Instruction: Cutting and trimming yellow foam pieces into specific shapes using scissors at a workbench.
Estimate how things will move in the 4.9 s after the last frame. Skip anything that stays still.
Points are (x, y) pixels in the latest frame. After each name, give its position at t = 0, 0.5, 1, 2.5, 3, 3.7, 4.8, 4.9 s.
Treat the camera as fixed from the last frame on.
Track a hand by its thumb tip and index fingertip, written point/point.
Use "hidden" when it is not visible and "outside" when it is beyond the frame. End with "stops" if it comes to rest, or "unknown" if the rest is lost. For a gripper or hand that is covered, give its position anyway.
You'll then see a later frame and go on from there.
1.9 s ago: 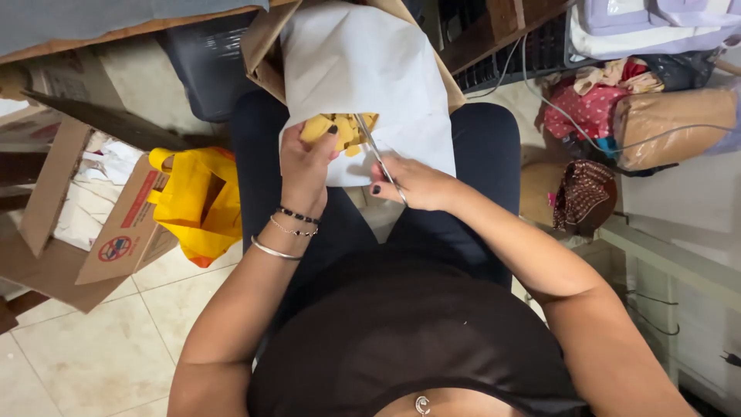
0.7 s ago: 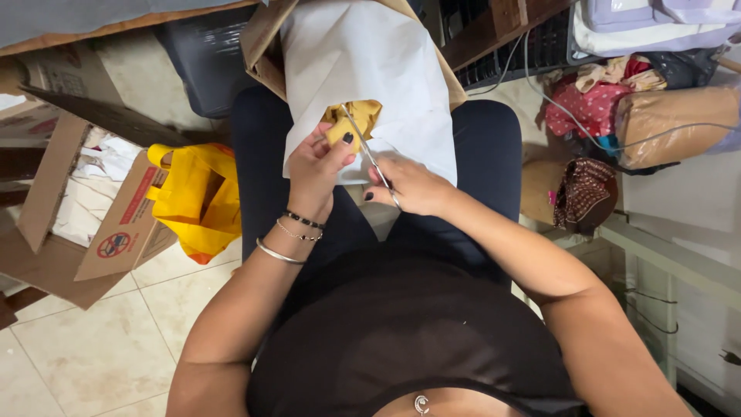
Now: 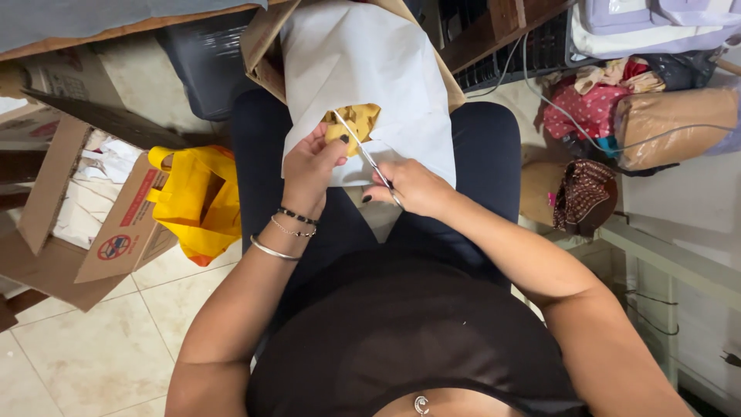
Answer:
metal scissors: (367, 155) (370, 164) (379, 157) (365, 158) (368, 164) (393, 179) (465, 162) (468, 161)
white fabric bag of foam scraps: (365, 87) (365, 87) (365, 87) (365, 87) (365, 87) (365, 87) (379, 95) (378, 95)
left hand: (346, 146)/(333, 127) (351, 153)/(337, 135) (337, 140)/(324, 123) (344, 138)/(331, 125) (339, 137)/(328, 125) (334, 132)/(322, 115) (358, 144)/(357, 149) (348, 148)/(354, 148)
right hand: (363, 196)/(382, 187) (364, 208)/(378, 184) (374, 197)/(390, 184) (364, 200)/(377, 187) (370, 207)/(382, 196) (398, 230)/(410, 200) (444, 179)/(456, 177) (448, 177)/(459, 174)

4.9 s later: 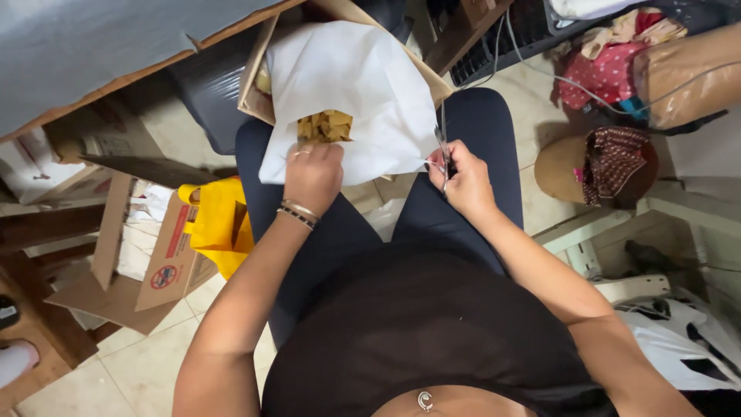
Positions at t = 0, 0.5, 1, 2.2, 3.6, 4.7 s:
metal scissors: (445, 148) (486, 171) (494, 164) (480, 152) (326, 207) (334, 185)
white fabric bag of foam scraps: (350, 102) (350, 95) (347, 96) (332, 116) (246, 200) (246, 200)
long yellow foam sheet: hidden hidden hidden outside (125, 60) (216, 92)
left hand: (331, 156)/(336, 155) (372, 127)/(382, 107) (364, 145)/(369, 132) (348, 173)/(331, 167) (190, 164)/(147, 144) (231, 175)/(173, 131)
right hand: (428, 167)/(438, 162) (454, 172)/(470, 177) (457, 167)/(475, 170) (449, 166)/(461, 162) (337, 293)/(341, 233) (341, 259)/(355, 212)

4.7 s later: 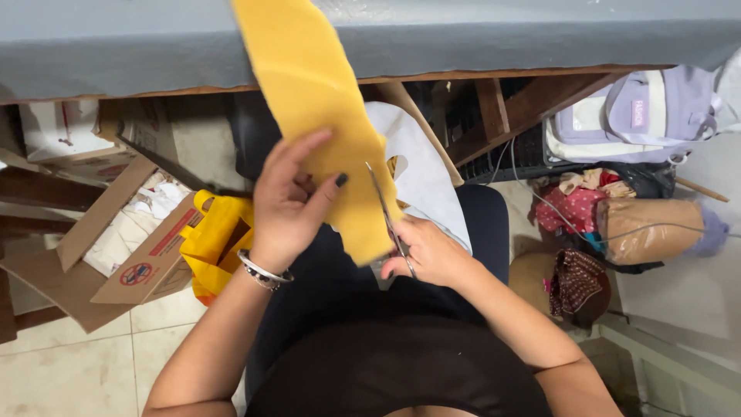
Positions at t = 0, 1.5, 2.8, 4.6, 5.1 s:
metal scissors: (388, 218) (389, 207) (386, 197) (518, 187) (457, 199)
long yellow foam sheet: (324, 122) (351, 149) (364, 187) hidden hidden
narrow yellow foam strip: hidden hidden hidden (421, 217) (374, 213)
left hand: (337, 178)/(321, 132) (341, 162)/(341, 138) (381, 163)/(394, 151) (125, 32)/(112, 15) (342, 228)/(349, 207)
right hand: (378, 280)/(395, 246) (376, 261)/(396, 240) (367, 252)/(385, 248) (463, 216)/(459, 212) (437, 252)/(427, 228)

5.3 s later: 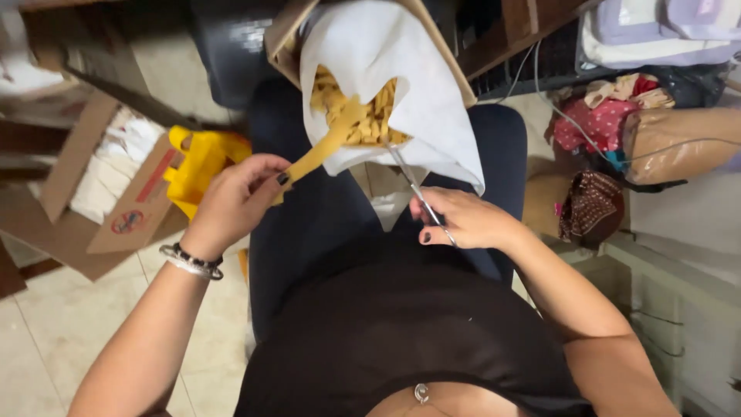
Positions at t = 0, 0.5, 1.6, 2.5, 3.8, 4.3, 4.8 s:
metal scissors: (416, 189) (389, 161) (384, 160) (380, 170) (386, 168) stops
narrow yellow foam strip: (322, 147) (326, 161) (333, 143) (339, 141) (330, 149) (331, 146) (336, 144)
left hand: (282, 181)/(290, 165) (292, 176)/(301, 167) (305, 154)/(314, 146) (325, 146)/(334, 141) (318, 171)/(316, 148) (316, 164)/(317, 142) (317, 160)/(320, 140)
right hand: (414, 236)/(419, 210) (391, 208)/(405, 207) (388, 210)/(398, 201) stops

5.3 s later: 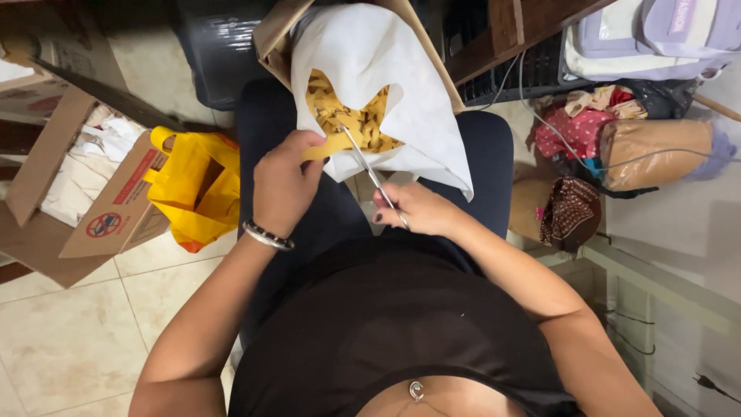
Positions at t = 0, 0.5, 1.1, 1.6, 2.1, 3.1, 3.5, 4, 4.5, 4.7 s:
metal scissors: (370, 171) (368, 168) (374, 161) (375, 168) (383, 176) (366, 169) (364, 163) (412, 179) (419, 195) (413, 205)
narrow yellow foam strip: (329, 146) (329, 144) (337, 138) (368, 141) (341, 135) hidden hidden hidden hidden hidden
left hand: (317, 160)/(320, 140) (324, 155)/(328, 137) (333, 156)/(330, 129) (348, 160)/(348, 141) (318, 150)/(319, 143) (319, 144)/(321, 138) (327, 142)/(329, 136) outside outside (165, 65)/outside
right hand: (373, 214)/(382, 209) (370, 212)/(378, 210) (375, 206)/(382, 204) (372, 205)/(385, 207) (385, 216)/(396, 214) (371, 212)/(378, 210) (373, 202)/(369, 204) (417, 217)/(416, 228) (427, 243)/(415, 237) (411, 266)/(404, 240)

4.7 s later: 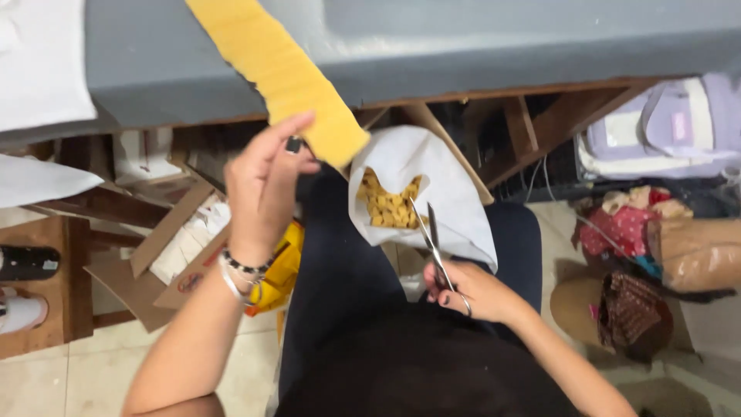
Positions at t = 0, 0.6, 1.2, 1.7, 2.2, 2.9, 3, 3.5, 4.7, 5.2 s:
metal scissors: (437, 254) (400, 225) (398, 223) (403, 226) (404, 214) (395, 215) (393, 208) (397, 200) (396, 190) (434, 184)
long yellow foam sheet: (284, 72) (341, 125) (329, 131) (352, 143) (369, 159) (362, 157) (357, 157) (373, 192) (382, 189) (361, 186)
left hand: (294, 139)/(306, 111) (372, 204)/(363, 187) (339, 167)/(329, 145) (358, 189)/(357, 168) (374, 211)/(372, 192) (360, 188)/(358, 182) (361, 188)/(356, 182) (376, 208)/(364, 198) (377, 198)/(383, 199) (367, 166)/(375, 153)
right hand: (433, 301)/(431, 287) (382, 281)/(393, 241) (388, 277)/(405, 255) (391, 282)/(406, 251) (398, 277)/(399, 214) (384, 280)/(400, 244) (384, 271)/(401, 244) (389, 264)/(407, 244) (391, 266)/(402, 241) (393, 229)/(402, 206)

